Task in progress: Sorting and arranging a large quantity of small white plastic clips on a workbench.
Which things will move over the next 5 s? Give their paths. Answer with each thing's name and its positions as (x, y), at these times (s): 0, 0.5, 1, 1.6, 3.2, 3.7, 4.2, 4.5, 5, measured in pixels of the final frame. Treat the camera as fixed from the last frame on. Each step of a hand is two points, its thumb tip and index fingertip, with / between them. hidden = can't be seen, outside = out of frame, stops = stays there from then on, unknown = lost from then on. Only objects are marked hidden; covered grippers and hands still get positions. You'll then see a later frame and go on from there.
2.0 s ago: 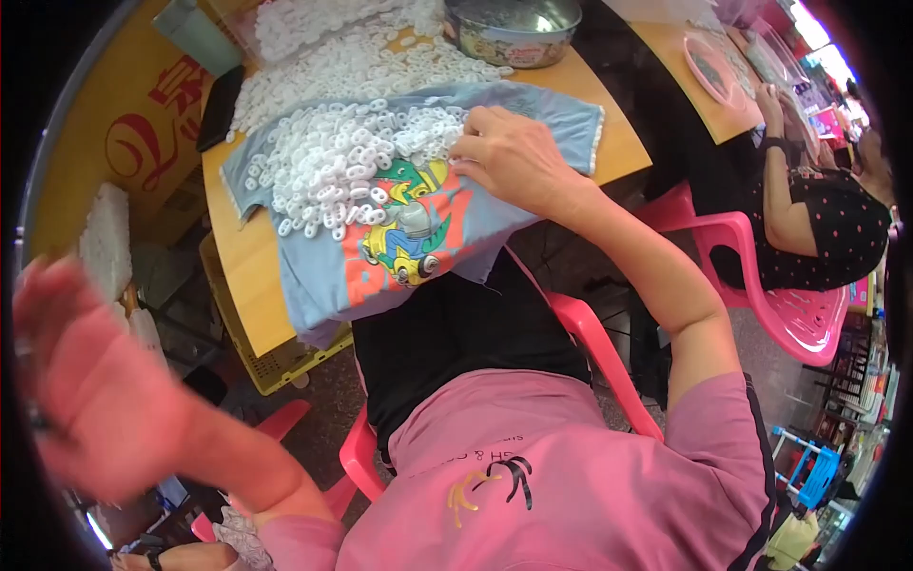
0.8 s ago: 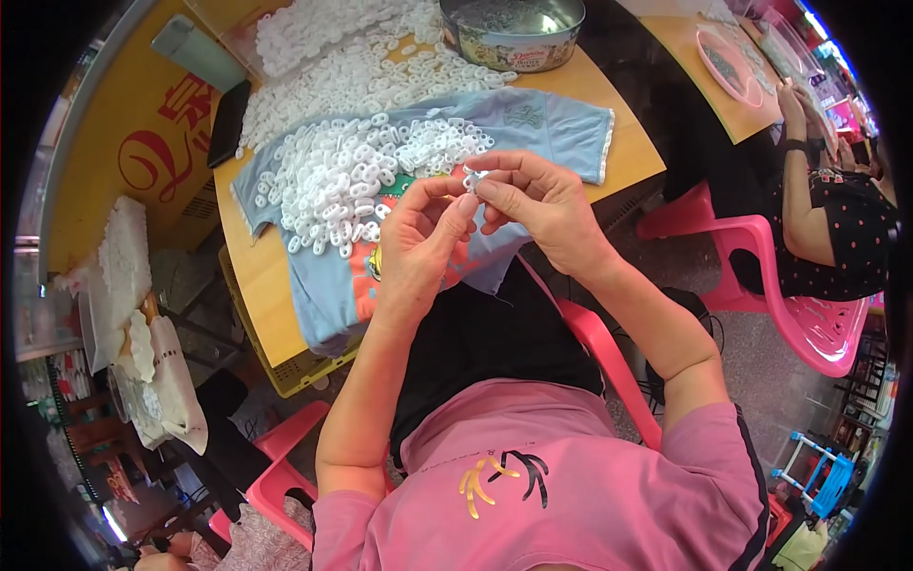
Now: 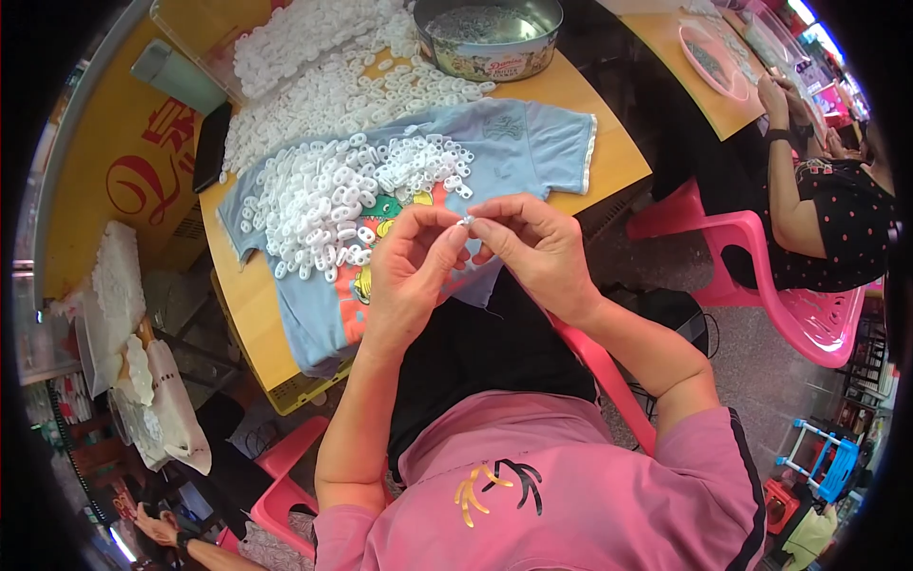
small white plastic clip: (466, 221) (467, 223) (457, 217) (458, 211) (451, 207) stops
left hand: (462, 231)/(459, 222) (460, 226)/(462, 217) (448, 219)/(450, 209) (450, 213)/(450, 206) stops
right hand: (482, 226)/(477, 214) (499, 226)/(494, 217) (516, 173)/(517, 166) (522, 167)/(525, 163) (462, 202)/(459, 202) (462, 198)/(456, 187) (471, 207)/(472, 199) (467, 212)/(471, 210) (471, 195)/(474, 185)

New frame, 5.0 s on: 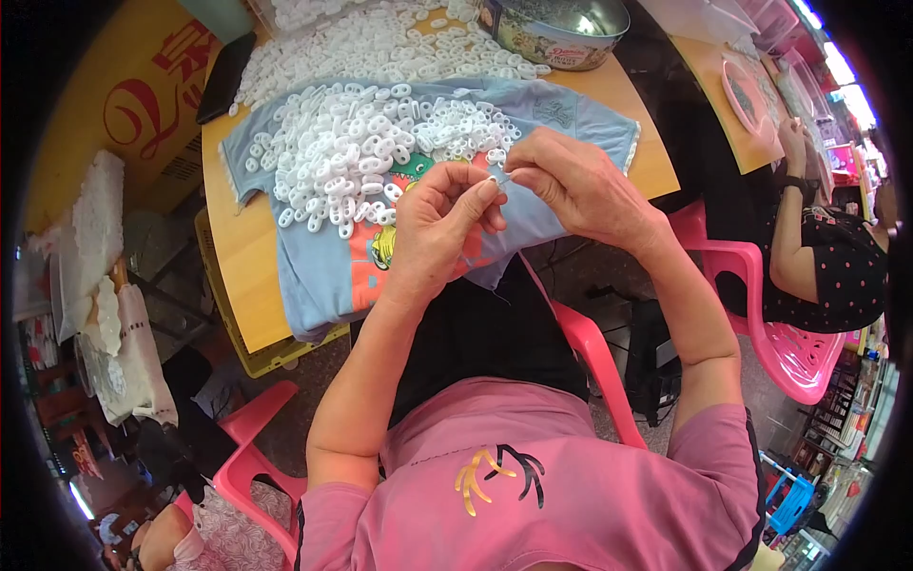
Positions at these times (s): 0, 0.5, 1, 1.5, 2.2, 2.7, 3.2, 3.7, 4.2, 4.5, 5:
small white plastic clip: (494, 178) (496, 185) (493, 160) (402, 294) (423, 240) (420, 231) (444, 223) (432, 223) (433, 219) hidden hidden
white oval plastic clip shell: hidden hidden hidden hidden (423, 199) (434, 227) (449, 200) (441, 209) (439, 210) (439, 211) (410, 279)
left hand: (491, 184)/(491, 182) (494, 190)/(492, 189) (495, 170)/(494, 167) (396, 301)/(398, 291) (414, 250)/(412, 236) (413, 240)/(414, 228) (437, 234)/(438, 225) (433, 232)/(434, 227) (433, 230)/(434, 229) (434, 227)/(435, 217) (408, 305)/(450, 241)
right hand: (521, 171)/(525, 163) (505, 189)/(519, 187) (511, 157)/(512, 162) (392, 215)/(393, 199) (440, 189)/(431, 178) (456, 224)/(452, 206) (473, 206)/(457, 184) (463, 219)/(455, 196) (461, 223)/(453, 203) (460, 223)/(452, 204) (434, 273)/(420, 195)

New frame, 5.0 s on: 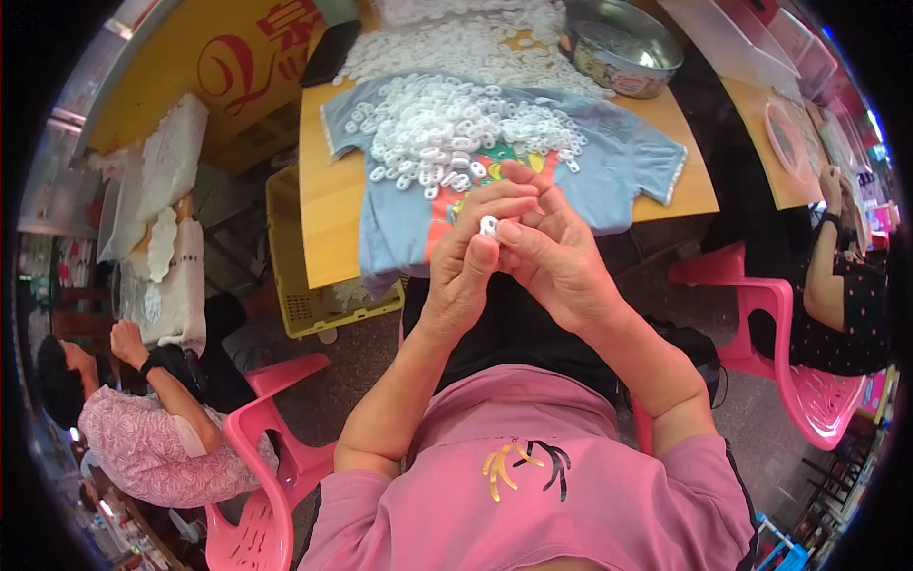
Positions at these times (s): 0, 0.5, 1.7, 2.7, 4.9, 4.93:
white oval plastic clip shell: (489, 226) (444, 238) hidden hidden hidden hidden
small white plastic clip: hidden hidden (559, 154) (580, 217) (549, 178) (551, 178)
left hand: (489, 237)/(526, 201) (437, 254)/(483, 238) (420, 204)/(411, 170) (579, 214)/(577, 208) (546, 175)/(545, 173) (546, 174)/(545, 173)
right hand: (511, 220)/(505, 167) (464, 243)/(473, 171) (573, 166)/(578, 161) (603, 204)/(600, 203) (604, 178)/(607, 168) (602, 177)/(604, 166)

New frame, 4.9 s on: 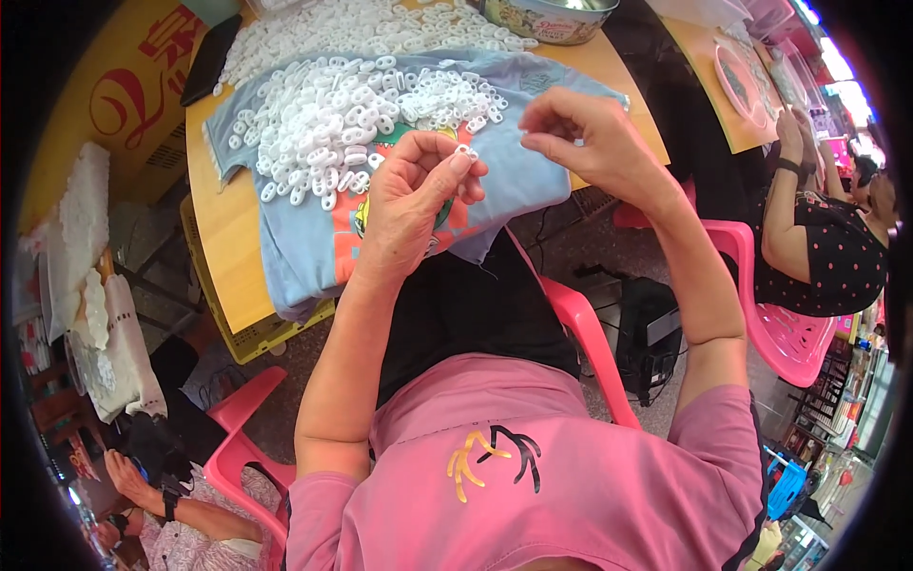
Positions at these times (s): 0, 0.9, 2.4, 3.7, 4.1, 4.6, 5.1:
small white plastic clip: (468, 151) (478, 149) (485, 151) (474, 199) (352, 249) (363, 209) (409, 211)
white oval plastic clip shell: hidden hidden hidden hidden (374, 163) (390, 170) (426, 174)
left hand: (459, 155)/(458, 152) (468, 152)/(468, 154) (477, 153)/(476, 156) (461, 216)/(462, 215) (334, 263)/(337, 258) (347, 225)/(351, 218) (398, 229)/(396, 213)
right hand: (529, 144)/(530, 131) (487, 133)/(480, 143) (490, 142)/(503, 139) (464, 205)/(479, 206) (386, 168)/(388, 158) (395, 173)/(391, 168) (433, 178)/(417, 162)

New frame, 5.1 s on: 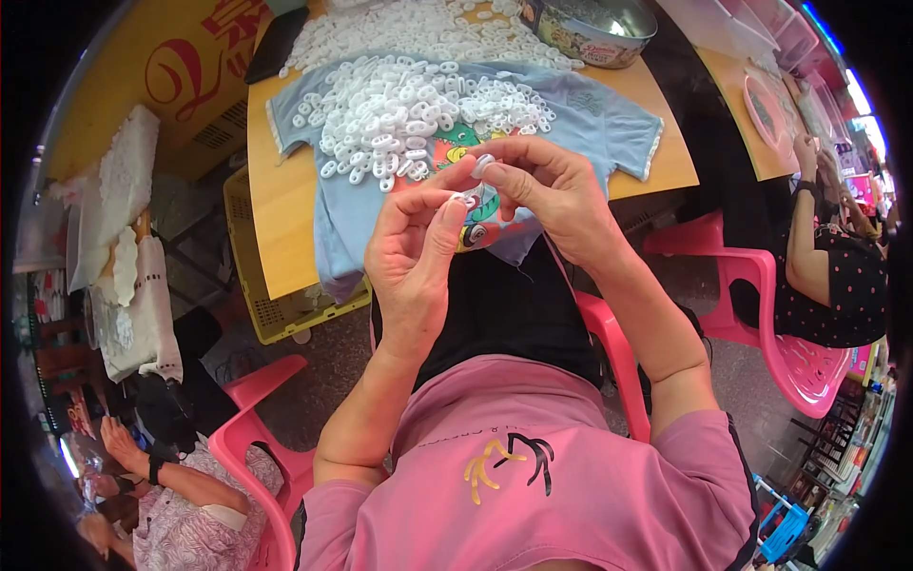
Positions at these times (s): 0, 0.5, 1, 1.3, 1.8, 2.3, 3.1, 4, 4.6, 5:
small white plastic clip: (462, 200) (483, 181) (483, 179) (484, 180) (485, 183) hidden hidden hidden hidden hidden
white oval plastic clip shell: (484, 166) (498, 169) (504, 168) (501, 170) (495, 176) (484, 177) (438, 242) hidden hidden hidden
small white plastic clip: hidden hidden hidden hidden hidden hidden hidden hidden (426, 152) (456, 139)
left hand: (457, 208)/(456, 193) (474, 185)/(474, 180) (479, 185)/(475, 183) (481, 186)/(477, 187) (481, 188)/(477, 192) (472, 185)/(474, 187) (434, 255)/(480, 237) (239, 257)/(223, 251) (400, 182)/(400, 158) (430, 152)/(429, 142)
right hand: (490, 169)/(475, 155) (517, 170)/(495, 145) (522, 172)/(503, 152) (519, 175)/(501, 156) (513, 183)/(500, 160) (501, 188)/(487, 169) (459, 252)/(463, 158) (456, 170)/(455, 157) (436, 156)/(436, 152) (466, 137)/(460, 141)

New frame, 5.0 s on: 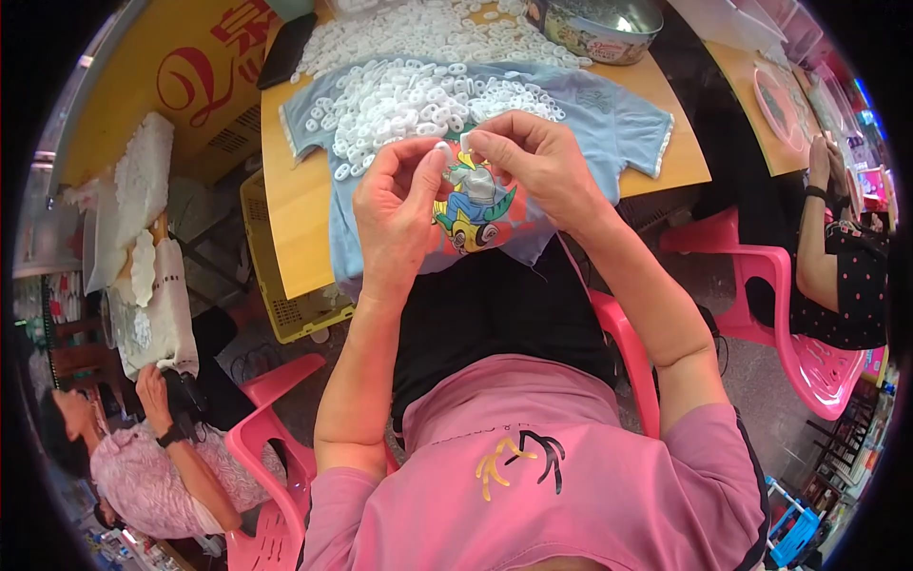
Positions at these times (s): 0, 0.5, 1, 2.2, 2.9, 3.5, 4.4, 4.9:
small white plastic clip: (465, 141) (489, 143) (494, 155) (503, 173) (535, 231) (536, 231) (526, 223) (524, 223)
left hand: (440, 154)/(438, 145) (462, 153)/(458, 143) (481, 151)/(486, 157) (495, 174)/(500, 169) (522, 232)/(525, 224) (525, 235)/(531, 228) (516, 227)/(520, 216) (515, 226)/(519, 217)
right hand: (474, 139)/(469, 143) (508, 132)/(493, 145) (514, 156)/(502, 141) (607, 135)/(607, 130) (609, 164)/(611, 148) (609, 132)/(611, 125) (600, 112)/(601, 106) (597, 113)/(598, 107)

